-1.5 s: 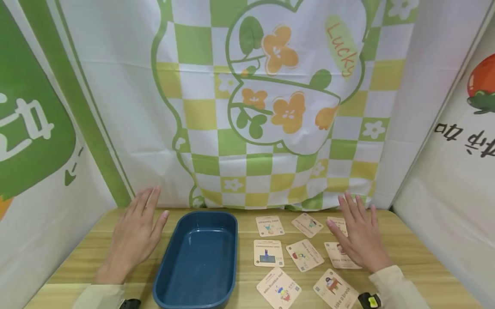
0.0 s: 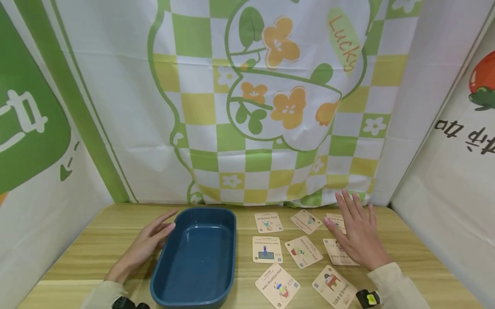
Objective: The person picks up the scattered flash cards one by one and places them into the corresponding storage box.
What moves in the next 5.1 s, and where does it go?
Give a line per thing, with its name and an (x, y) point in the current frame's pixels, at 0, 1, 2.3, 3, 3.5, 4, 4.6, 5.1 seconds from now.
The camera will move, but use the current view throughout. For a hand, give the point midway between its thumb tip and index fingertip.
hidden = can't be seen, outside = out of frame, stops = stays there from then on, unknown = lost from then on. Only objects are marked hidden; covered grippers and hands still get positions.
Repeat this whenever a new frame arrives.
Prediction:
right hand: (323, 205) (326, 204) (332, 241) (333, 248) (335, 246) (341, 240) (349, 239) (352, 240)

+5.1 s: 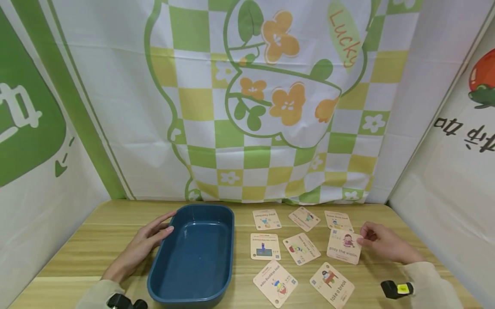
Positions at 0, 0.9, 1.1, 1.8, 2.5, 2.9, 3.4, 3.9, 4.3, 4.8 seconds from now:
play the violin flash card: (345, 245) (329, 224) (327, 223) (297, 223) (260, 219) (245, 217) (237, 219) (225, 225) (220, 234) (225, 245)
right hand: (350, 238) (335, 223) (332, 223) (305, 224) (269, 219) (257, 217) (248, 220) (237, 226) (233, 233) (227, 240)

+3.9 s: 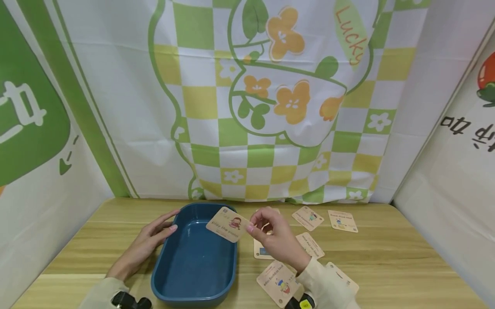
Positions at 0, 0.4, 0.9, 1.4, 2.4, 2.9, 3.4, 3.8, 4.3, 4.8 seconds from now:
play the violin flash card: (228, 224) (223, 233) (229, 244) (204, 270) stops
right hand: (241, 226) (236, 232) (231, 239) (231, 240) (246, 231) (270, 237) (300, 248) (314, 258) (322, 268) (326, 278)

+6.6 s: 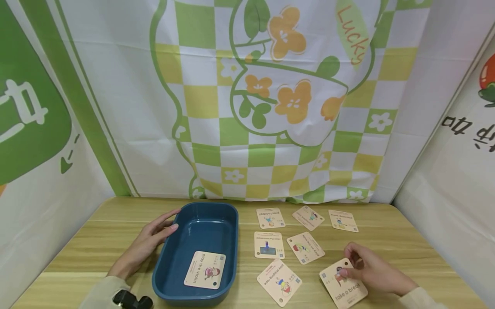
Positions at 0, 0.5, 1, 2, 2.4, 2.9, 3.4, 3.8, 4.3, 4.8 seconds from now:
take a break flash card: (343, 283) (345, 282) (345, 276) (296, 259) (274, 250) (245, 242) (234, 245) (230, 252) (224, 263) (209, 270)
right hand: (335, 263) (339, 260) (337, 256) (291, 241) (272, 233) (247, 225) (235, 230) (231, 235) (227, 240) (229, 240)

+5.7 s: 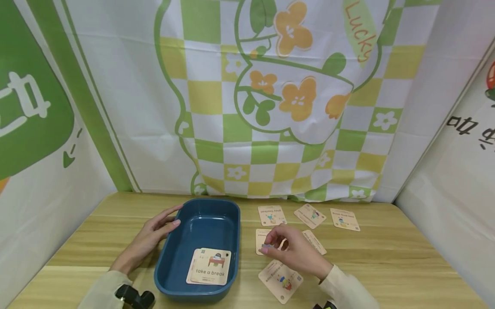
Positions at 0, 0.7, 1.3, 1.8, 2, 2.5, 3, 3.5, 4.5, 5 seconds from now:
flash card with colorful toy picture: (281, 280) (281, 280) (281, 280) (280, 280) (281, 282) (283, 283) (286, 281) (288, 283) (269, 256) (245, 241)
right hand: (256, 246) (269, 267) (272, 274) (272, 277) (273, 278) (275, 272) (278, 260) (285, 259) (276, 244) (256, 233)

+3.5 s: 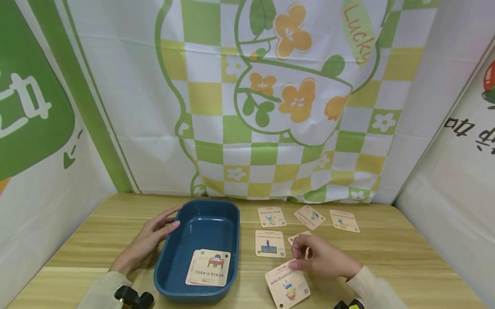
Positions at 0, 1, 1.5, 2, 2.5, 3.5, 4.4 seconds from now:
flash card with colorful toy picture: (288, 284) (268, 257) (244, 242) (225, 242) (222, 244) (210, 266) (210, 266)
right hand: (285, 259) (275, 245) (255, 234) (237, 231) (231, 240) (254, 230) (261, 236)

